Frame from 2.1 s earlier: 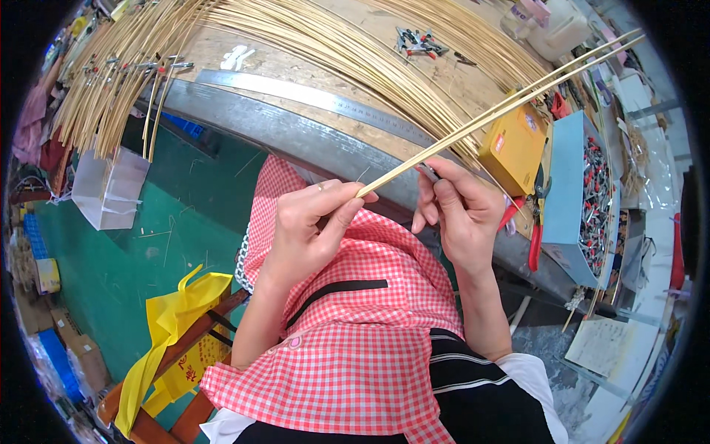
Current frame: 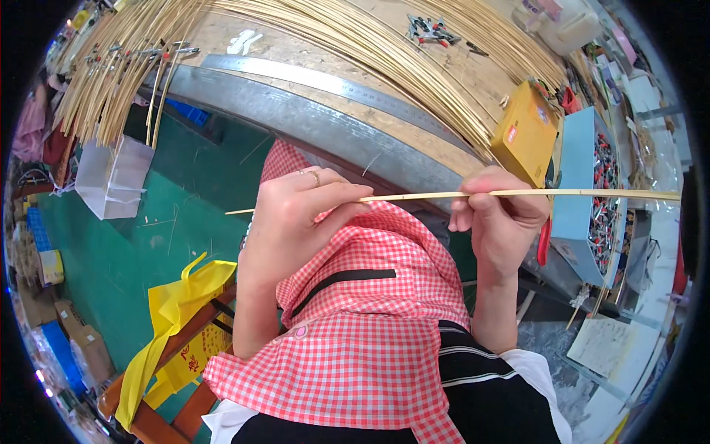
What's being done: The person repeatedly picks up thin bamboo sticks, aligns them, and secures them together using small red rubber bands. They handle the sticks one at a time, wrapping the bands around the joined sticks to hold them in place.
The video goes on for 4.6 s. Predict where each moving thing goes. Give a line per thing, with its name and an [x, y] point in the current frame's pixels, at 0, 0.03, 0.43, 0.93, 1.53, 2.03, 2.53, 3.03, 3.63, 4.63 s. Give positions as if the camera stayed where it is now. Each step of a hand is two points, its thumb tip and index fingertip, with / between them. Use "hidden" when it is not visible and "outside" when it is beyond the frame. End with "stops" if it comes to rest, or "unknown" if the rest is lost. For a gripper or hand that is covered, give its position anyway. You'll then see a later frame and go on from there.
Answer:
bundle of thin bamboo sticks: [444, 195] [443, 197] [461, 216] [447, 138] [434, 153] [424, 171] [421, 180] [429, 193] [430, 199] [402, 186]
small metal spring clip: hidden hidden hidden hidden hidden [459, 157] [437, 199] [409, 204] [407, 220] [390, 195]
left hand: [358, 211]/[365, 192] [360, 213]/[367, 194] [378, 221]/[381, 217] [346, 182]/[354, 178] [354, 188]/[360, 180] [362, 189]/[369, 183] [370, 195]/[374, 186] [381, 204]/[386, 196] [366, 194]/[377, 181] [371, 200]/[375, 191]
right hand: [466, 195]/[466, 184] [463, 197]/[463, 186] [425, 230]/[424, 209] [600, 200]/[602, 196] [615, 198]/[619, 199] [447, 168]/[453, 143] [435, 212]/[431, 189] [407, 212]/[406, 191] [459, 194]/[450, 189] [390, 209]/[381, 212]

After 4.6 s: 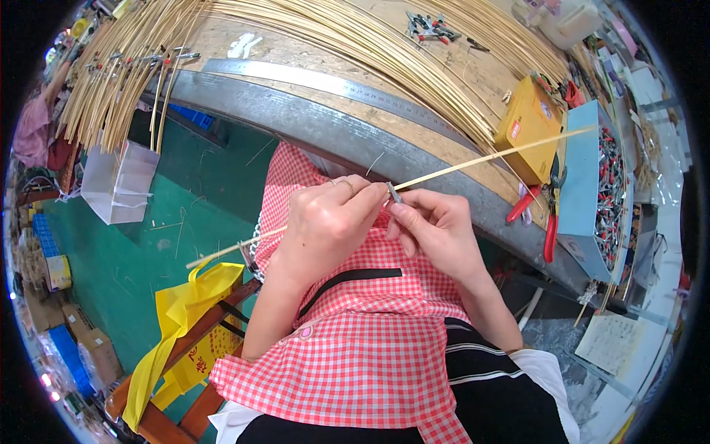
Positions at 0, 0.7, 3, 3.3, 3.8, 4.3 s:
bundle of thin bamboo sticks: [405, 185] [405, 182] [440, 193] [431, 194] [413, 196] [386, 198]
small metal spring clip: hidden hidden hidden hidden [231, 237] [205, 234]
left hand: [374, 200]/[378, 191] [371, 200]/[377, 190] [363, 203]/[354, 212] [362, 206]/[359, 204] [364, 204]/[368, 200] [373, 202]/[374, 194]
right hand: [394, 209]/[385, 211] [426, 189]/[416, 172] [597, 193]/[601, 187] [594, 188]/[598, 186] [596, 191]/[601, 186] [600, 194]/[605, 195]

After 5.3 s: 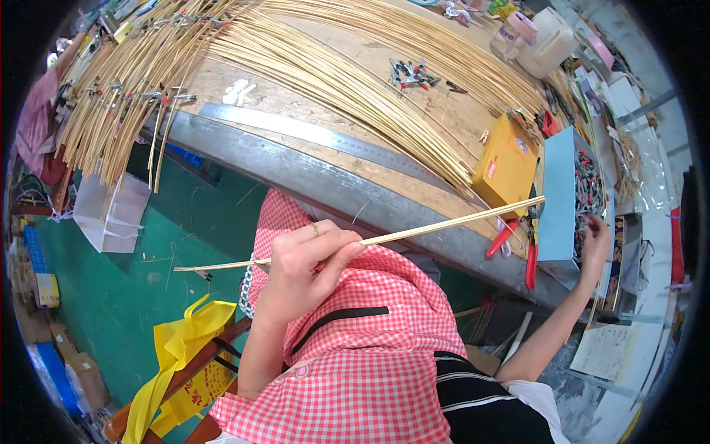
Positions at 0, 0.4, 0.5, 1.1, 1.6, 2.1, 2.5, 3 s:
bundle of thin bamboo sticks: [366, 242] [368, 242] [371, 241] [379, 234] [375, 243] [379, 247] [394, 254] [385, 210]
small metal spring clip: [204, 274] [208, 277] [211, 276] [232, 284] [217, 281] [215, 278] [234, 276] [230, 229]
small metal spring clip: hidden hidden hidden hidden hidden [274, 270] [344, 258] [447, 235]
red-tipped metal spring clip: hidden hidden hidden [609, 228] [401, 257] [395, 251] [418, 269] [573, 242]
left hand: [357, 244]/[356, 239] [353, 243]/[355, 240] [354, 242]/[355, 239] [347, 241]/[350, 237] [360, 246]/[362, 241] [370, 250]/[370, 244] [364, 245]/[374, 234] [198, 189]/[204, 172]
right hand: [589, 225]/[594, 217] [599, 218]/[599, 214] [597, 218]/[599, 214] [614, 225]/[613, 213] [405, 264]/[399, 251] [395, 265]/[393, 245] [451, 245]/[444, 239] [601, 222]/[591, 219]

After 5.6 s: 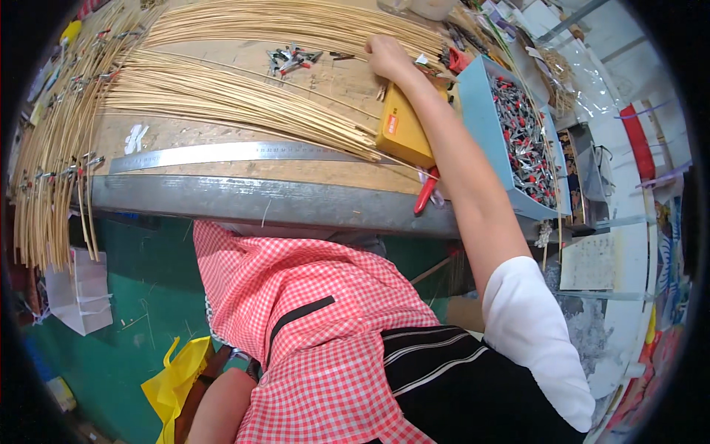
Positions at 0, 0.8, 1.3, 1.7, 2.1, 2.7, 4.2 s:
bundle of thin bamboo sticks: hidden hidden [60, 232] [88, 290] [110, 256] [115, 253] [148, 255]
right hand: [375, 53]/[370, 49] outside [234, 188]/[225, 184] [264, 266]/[255, 261] [287, 257]/[279, 254] [296, 243]/[270, 233] [364, 118]/[366, 118]

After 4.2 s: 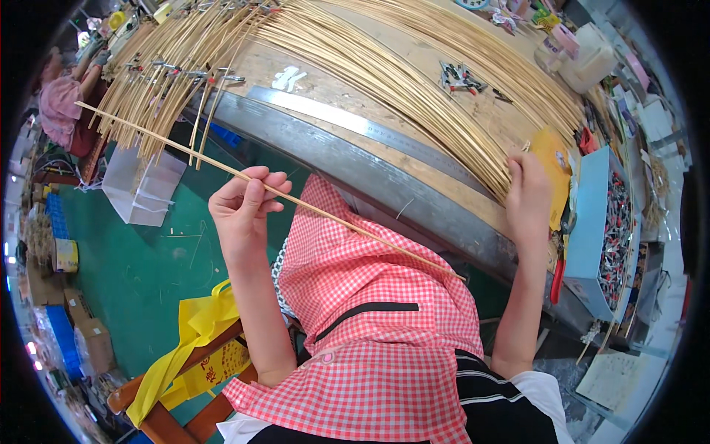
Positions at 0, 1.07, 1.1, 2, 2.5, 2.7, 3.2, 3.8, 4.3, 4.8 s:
bundle of thin bamboo sticks: [272, 190] [255, 186] [256, 184] [259, 181] [468, 155] [538, 165] [523, 183] [511, 142] [397, 91] [439, 125]
left hand: [255, 180]/[263, 166] [230, 183]/[242, 160] [231, 183]/[242, 159] [287, 189]/[299, 186] [413, 217]/[422, 186] [482, 198]/[495, 173] [458, 206]/[474, 193] [402, 207]/[414, 191] [350, 189]/[362, 189] [379, 208]/[391, 203]
right hand: [514, 164]/[515, 164] [453, 249]/[466, 255] [456, 248]/[469, 254] [401, 256]/[404, 244] [458, 200]/[457, 193] [535, 167]/[533, 152] [486, 199]/[493, 191] [445, 193]/[447, 194] [604, 232]/[604, 225] [577, 220]/[584, 196]

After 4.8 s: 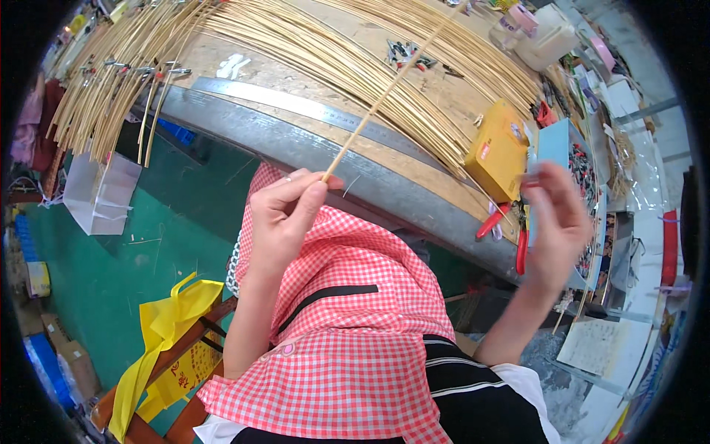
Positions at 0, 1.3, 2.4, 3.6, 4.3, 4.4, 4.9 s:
bundle of thin bamboo sticks: [383, 98] [452, 103] [453, 161] [436, 242] [383, 154] [381, 151] [381, 164]
small metal spring clip: [530, 180] [389, 177] hidden hidden hidden hidden hidden
left hand: [324, 187]/[336, 182] [351, 198]/[359, 190] [340, 221]/[345, 200] [360, 258]/[369, 236] [311, 193]/[316, 184] [312, 190]/[317, 183] [323, 193]/[327, 188]
right hand: [537, 188]/[544, 163] [403, 184]/[391, 170] [319, 239]/[314, 224] [411, 257]/[415, 239] [422, 58]/[418, 53] [427, 56]/[426, 52] [378, 212]/[371, 192]

